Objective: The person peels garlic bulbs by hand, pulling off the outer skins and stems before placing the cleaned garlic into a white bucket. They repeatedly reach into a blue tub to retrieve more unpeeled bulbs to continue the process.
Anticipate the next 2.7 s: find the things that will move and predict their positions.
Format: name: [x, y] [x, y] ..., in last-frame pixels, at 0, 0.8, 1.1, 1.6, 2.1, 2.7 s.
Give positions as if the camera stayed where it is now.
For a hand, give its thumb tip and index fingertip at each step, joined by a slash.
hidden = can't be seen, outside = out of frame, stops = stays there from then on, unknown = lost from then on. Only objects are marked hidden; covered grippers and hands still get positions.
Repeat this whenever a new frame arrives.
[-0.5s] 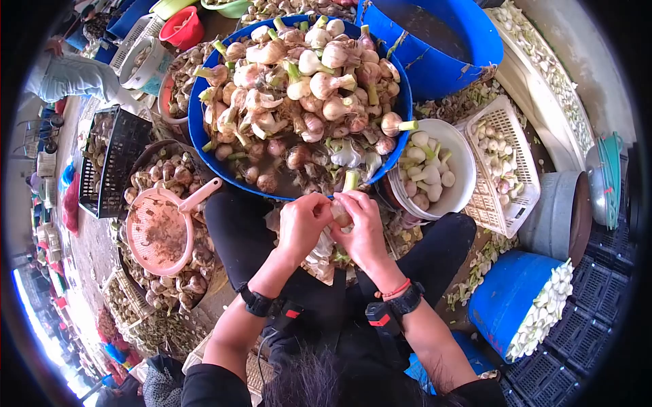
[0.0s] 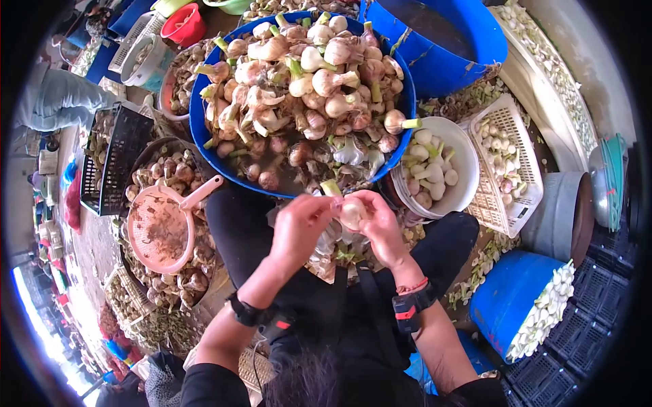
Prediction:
garlic bulb with green stem: [351, 212] [354, 216] [351, 225] [356, 218] [356, 209] [352, 212]
left hand: [330, 215]/[331, 203] [339, 223]/[338, 212] [334, 220]/[335, 214] [337, 225]/[336, 214] [333, 201]/[341, 205] [346, 213]/[347, 196]
right hand: [361, 221]/[354, 196] [354, 220]/[349, 205] [350, 233]/[345, 213] [345, 227]/[350, 208] [358, 216]/[357, 191] [343, 229]/[343, 206]

